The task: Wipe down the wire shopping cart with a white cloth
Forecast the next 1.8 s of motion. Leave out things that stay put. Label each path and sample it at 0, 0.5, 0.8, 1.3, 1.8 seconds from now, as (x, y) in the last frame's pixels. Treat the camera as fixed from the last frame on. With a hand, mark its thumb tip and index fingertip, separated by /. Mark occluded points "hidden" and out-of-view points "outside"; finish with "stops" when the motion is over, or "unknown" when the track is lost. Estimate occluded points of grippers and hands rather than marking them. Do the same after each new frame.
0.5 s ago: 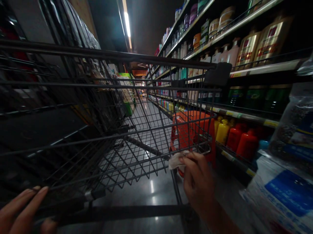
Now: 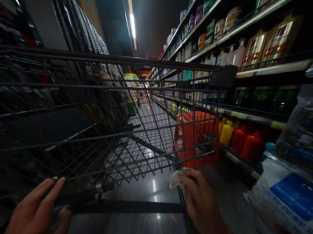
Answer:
white cloth: (177, 178) (167, 162) (164, 167) (134, 167) (135, 173)
wire shopping cart: hidden (122, 126) (124, 127) (114, 132) (103, 139)
right hand: (189, 182)/(177, 178) (178, 167)/(169, 161) (174, 174)/(162, 167) (144, 173)/(136, 168) (146, 177)/(138, 173)

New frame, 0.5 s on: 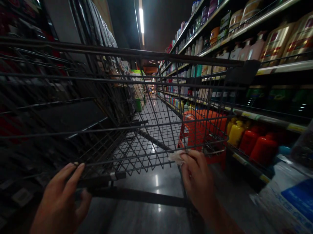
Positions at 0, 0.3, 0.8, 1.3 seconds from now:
white cloth: (177, 157) (174, 160) (145, 158) (146, 164)
wire shopping cart: (132, 120) (134, 122) (126, 125) (116, 131)
left hand: (88, 185)/(81, 166) (86, 186)/(81, 166) (86, 188)/(82, 167) (82, 193)/(81, 168)
right hand: (187, 162)/(179, 156) (184, 167)/(173, 160) (155, 165)/(147, 160) (156, 168)/(149, 164)

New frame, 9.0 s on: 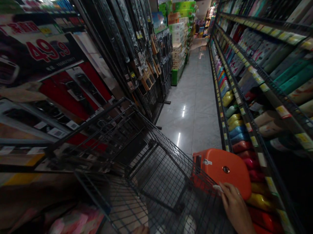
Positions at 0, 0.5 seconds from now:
white cloth: (218, 189) (218, 212)
right hand: (220, 192)/(217, 184) (218, 214)/(216, 205)

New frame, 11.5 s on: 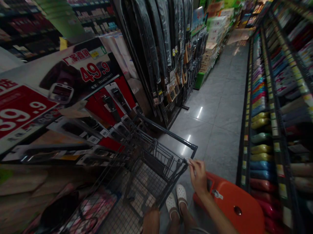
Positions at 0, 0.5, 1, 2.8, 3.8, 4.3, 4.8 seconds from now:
white cloth: (189, 162) (184, 165) (185, 157) (184, 154) (176, 177) (196, 151) (195, 148)
wire shopping cart: (144, 179) (143, 180) (143, 180) (144, 179) (141, 182) (145, 177) (158, 165)
left hand: (157, 214)/(159, 212) (156, 216)/(159, 215) (156, 215)/(158, 214) (159, 213)/(162, 210) (159, 216)/(162, 213) (158, 219)/(161, 213) (162, 177)/(163, 172)
right hand: (191, 166)/(188, 161) (187, 169)/(183, 164) (187, 166)/(183, 160) (181, 159)/(178, 159) (181, 178)/(175, 177) (199, 154)/(194, 149) (198, 150)/(192, 147)

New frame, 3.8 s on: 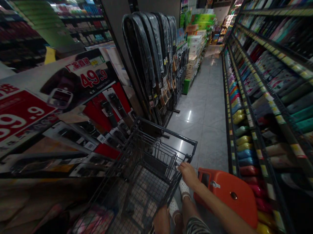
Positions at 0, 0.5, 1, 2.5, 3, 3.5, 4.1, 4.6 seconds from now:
white cloth: (178, 168) (193, 142) (192, 140) hidden hidden (172, 130) (173, 128) (176, 133)
wire shopping cart: (144, 182) (148, 177) (161, 158) hidden hidden hidden (163, 133) (157, 142)
left hand: (166, 210)/(169, 208) (165, 214)/(167, 209) (166, 170)/(166, 167) unknown
right hand: (183, 168)/(177, 169) (196, 144)/(191, 141) (194, 141)/(189, 139) unknown

